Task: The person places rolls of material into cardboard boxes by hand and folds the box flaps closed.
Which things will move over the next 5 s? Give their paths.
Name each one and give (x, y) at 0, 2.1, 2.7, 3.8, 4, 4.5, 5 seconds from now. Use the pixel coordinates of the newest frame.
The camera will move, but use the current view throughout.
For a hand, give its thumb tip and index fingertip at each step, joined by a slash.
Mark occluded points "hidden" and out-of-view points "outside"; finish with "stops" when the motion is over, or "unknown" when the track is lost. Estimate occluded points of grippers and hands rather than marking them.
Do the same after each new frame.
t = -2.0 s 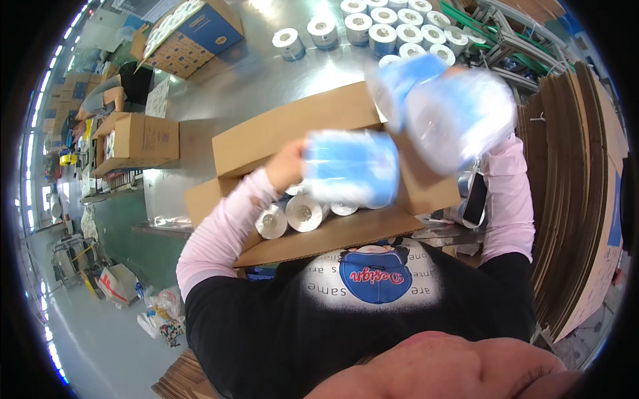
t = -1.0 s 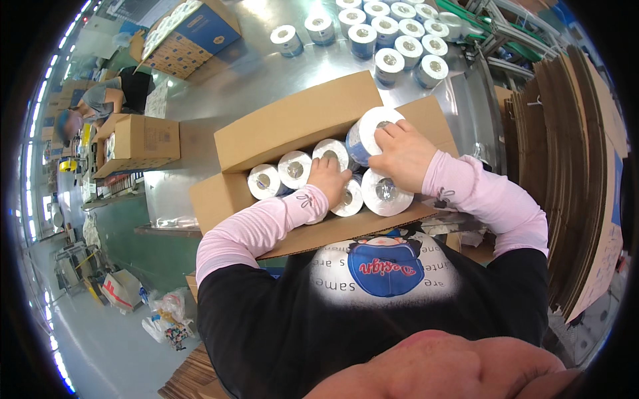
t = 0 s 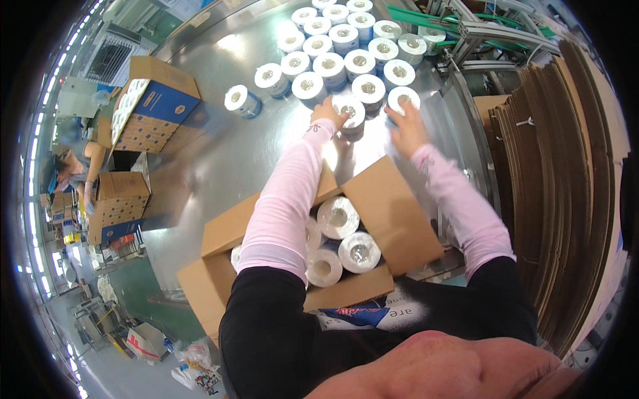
pair of wrapped paper rolls: (330, 104) (238, 295) (229, 279) stops
pair of wrapped paper rolls: (387, 98) (268, 289) stops
pair of wrapped paper rolls: hidden (307, 106) (307, 106) (317, 95) (314, 95) (309, 102) (289, 286)
pair of wrapped paper rolls: hidden hidden (372, 103) (382, 118) (396, 172) (413, 174) (331, 251)
left hand: (345, 116)/(328, 100) (234, 294)/(236, 291) (241, 198)/(241, 184) (335, 94)/(314, 98) (332, 94)/(313, 99) (299, 108)/(296, 104) (289, 284)/(296, 268)
right hand: (391, 130)/(385, 111) (309, 292)/(277, 287) (284, 277)/(253, 266) (376, 131)/(375, 115) (381, 188)/(380, 178) (391, 184)/(394, 179) (357, 262)/(341, 248)

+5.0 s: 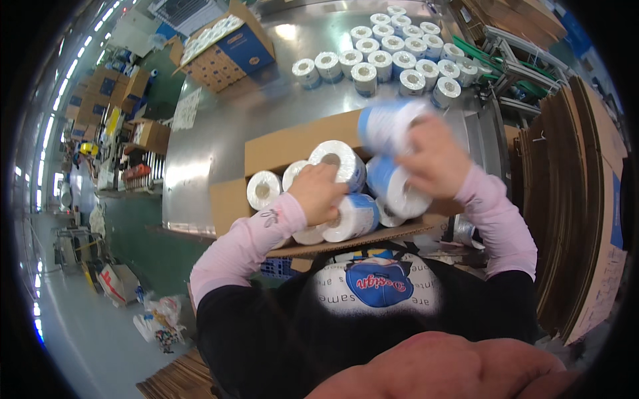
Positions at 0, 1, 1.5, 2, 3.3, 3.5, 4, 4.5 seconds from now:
cardboard box: (329, 190) (327, 202) (326, 201) (318, 214) (148, 144) stops
cardboard box: (604, 214) (604, 214) (604, 214) (604, 214) (604, 214) (605, 200) (605, 208) (457, 57)
pair of wrapped paper rolls: (342, 192) (339, 210) (339, 210) (339, 210) hidden hidden hidden hidden
pair of wrapped paper rolls: (396, 157) (395, 201) (398, 194) hidden hidden hidden hidden hidden
left hand: (332, 204)/(343, 191) (236, 210)/(220, 193) (297, 256)/(278, 219) (299, 200)/(273, 174) (312, 208)/(306, 195) (323, 242)/(319, 234) (317, 232)/(314, 225) (330, 198)/(326, 181)
right hand: (411, 177)/(403, 159) (383, 210)/(376, 194) (396, 170)/(407, 178) (400, 165)/(393, 151) (474, 207)/(479, 194) (571, 211)/(585, 200) (587, 256)/(595, 252) (545, 218)/(547, 191)

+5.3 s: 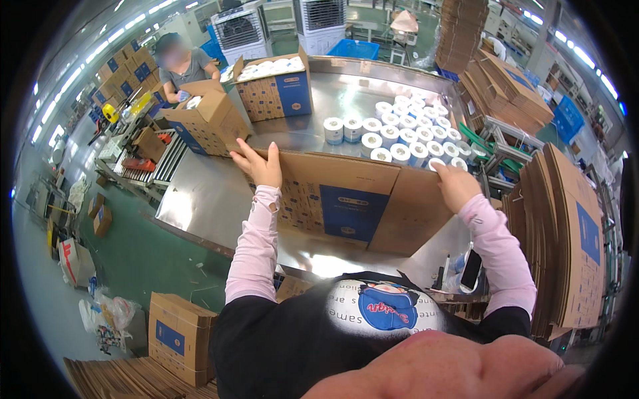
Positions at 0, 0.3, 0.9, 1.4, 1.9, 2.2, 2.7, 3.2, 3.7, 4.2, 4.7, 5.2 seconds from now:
cardboard box: (354, 204) (346, 211) (383, 203) (381, 201) (420, 218) (366, 195) (376, 213) (360, 229) (375, 223) (369, 221) (370, 231) (369, 243)
left hand: (273, 144)/(237, 140) (268, 141)/(236, 128) (317, 258)/(310, 237) (308, 169)/(295, 149) (319, 250)/(324, 249) (277, 184)/(295, 173) (360, 193)/(357, 164) (268, 200)/(272, 208) (300, 186)/(304, 174) (324, 167)/(309, 173) (341, 209)/(327, 199) (341, 200)/(328, 201)
right hand: (440, 190)/(434, 173) (410, 246)/(404, 225) (392, 245)/(398, 239) (422, 190)/(426, 169) (496, 233)/(492, 228) (445, 233)/(426, 226) (421, 196)/(436, 171) (440, 217)/(445, 198) (439, 197)/(440, 185) (418, 186)/(431, 187) (397, 216)/(403, 208) (398, 216)/(403, 213)

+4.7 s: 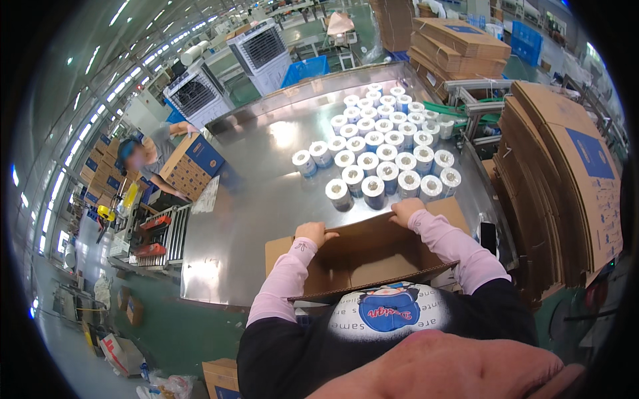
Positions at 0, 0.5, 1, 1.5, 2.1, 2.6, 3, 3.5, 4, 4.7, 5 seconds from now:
cardboard box: (367, 251) (367, 268) (370, 258) stops
pair of wrapped paper rolls: (363, 187) (363, 187) (362, 187) (362, 194) (379, 244) (381, 263) stops
pair of wrapped paper rolls: (440, 186) (440, 186) (443, 184) (440, 205) (420, 230) (408, 251) stops
pair of wrapped paper rolls: hidden hidden (412, 173) (412, 173) (412, 173) (412, 173) (411, 204) (392, 207) (374, 153) (315, 275) (327, 279)
pair of wrapped paper rolls: hidden hidden hidden hidden hidden (436, 152) (430, 165) (434, 205) (461, 202) (355, 267) (350, 271)
left hand: (337, 237)/(322, 232) (336, 228)/(326, 232) (371, 190)/(363, 176) (365, 188)/(359, 188) (379, 253)/(383, 242) (404, 213)/(407, 206) (412, 215)/(416, 204) (392, 213)/(390, 206) (357, 153)/(367, 147) (320, 285)/(324, 276) (328, 287)/(329, 280)
right hand: (393, 223)/(397, 213) (393, 224)/(398, 218) (441, 180)/(442, 176) (435, 203)/(437, 198) (429, 238)/(419, 228) (431, 219)/(428, 199) (432, 176)/(424, 167) (431, 215)/(429, 210) (448, 206)/(447, 202) (356, 274)/(348, 267) (359, 265)/(346, 262)

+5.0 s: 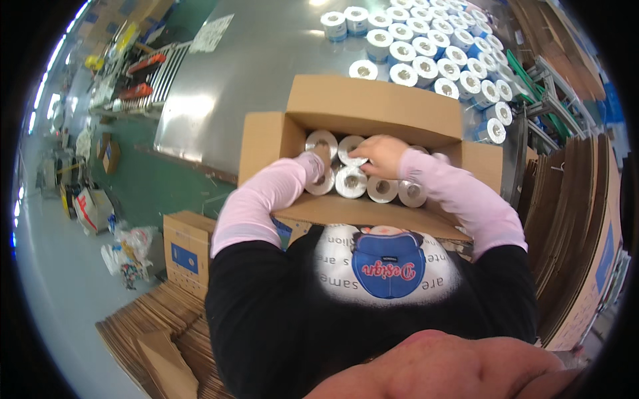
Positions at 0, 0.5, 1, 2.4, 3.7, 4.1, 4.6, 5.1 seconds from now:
pair of wrapped paper rolls: (383, 75) (381, 80) (378, 88) (316, 151) (316, 151) (316, 151) (316, 151) hidden
pair of wrapped paper rolls: hidden (472, 82) (452, 102) (352, 156) (352, 156) (352, 156) (352, 156) hidden
pair of wrapped paper rolls: hidden hidden hidden (441, 75) (418, 107) (384, 165) stops
pair of wrapped paper rolls: hidden hidden hidden (504, 112) (508, 137) (435, 170) (422, 165) (422, 165)
left hand: (318, 171)/(322, 162) (383, 62)/(370, 62) (391, 94)/(378, 83) (403, 71)/(400, 61) (416, 92)/(426, 90) (379, 177)/(389, 167) (427, 77)/(431, 74) (428, 79)/(419, 67)
right hand: (367, 170)/(354, 157) (446, 131)/(447, 122) (442, 105)/(452, 95) (449, 138)/(447, 128) (513, 149)/(507, 141) (437, 184)/(427, 168) (485, 114)/(484, 106) (478, 117)/(481, 102)

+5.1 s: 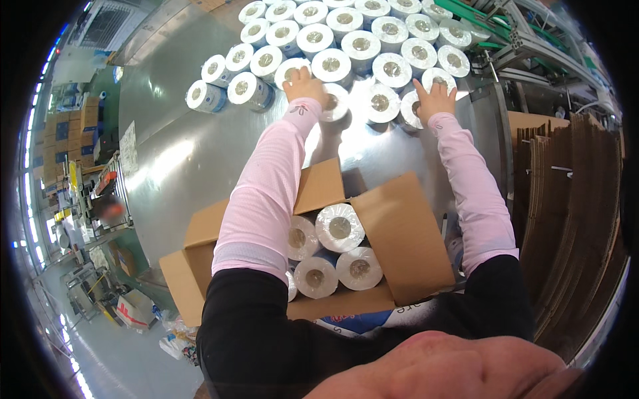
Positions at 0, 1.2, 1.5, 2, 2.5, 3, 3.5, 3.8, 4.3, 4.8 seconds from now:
cardboard box: (315, 254) (315, 254) (315, 254) (315, 254) (315, 254) (315, 254) (315, 254) (315, 254) (315, 254) (297, 245)
pair of wrapped paper rolls: (313, 90) (231, 295) (222, 292) (222, 292) (222, 292) (222, 292) (222, 292) (222, 292) (234, 293) (231, 251)
pair of wrapped paper rolls: (426, 97) (264, 289) (247, 279) stops
pair of wrapped paper rolls: hidden hidden (321, 194) (366, 111) (361, 107) (346, 125) (304, 341) (294, 340) (297, 345) (297, 345)
pair of wrapped paper rolls: hidden hidden (447, 87) (447, 87) (444, 101) (429, 156) (451, 139) (365, 254) (371, 264) (377, 238)
left hand: (331, 97)/(313, 85) (237, 306)/(236, 295) (215, 262)/(209, 244) (371, 122)/(380, 106) (364, 125)/(364, 108) (353, 120)/(342, 103) (278, 277)/(289, 253) (301, 308)/(309, 291) (228, 309)/(214, 289) (201, 284)/(185, 272)
right hand: (422, 104)/(418, 80) (269, 305)/(250, 295) (330, 253)/(305, 231) (442, 144)/(440, 123) (454, 105)/(425, 95) (420, 168)/(422, 153) (469, 163)/(462, 148) (377, 290)/(356, 279) (367, 309)/(353, 295) (464, 242)/(469, 229)

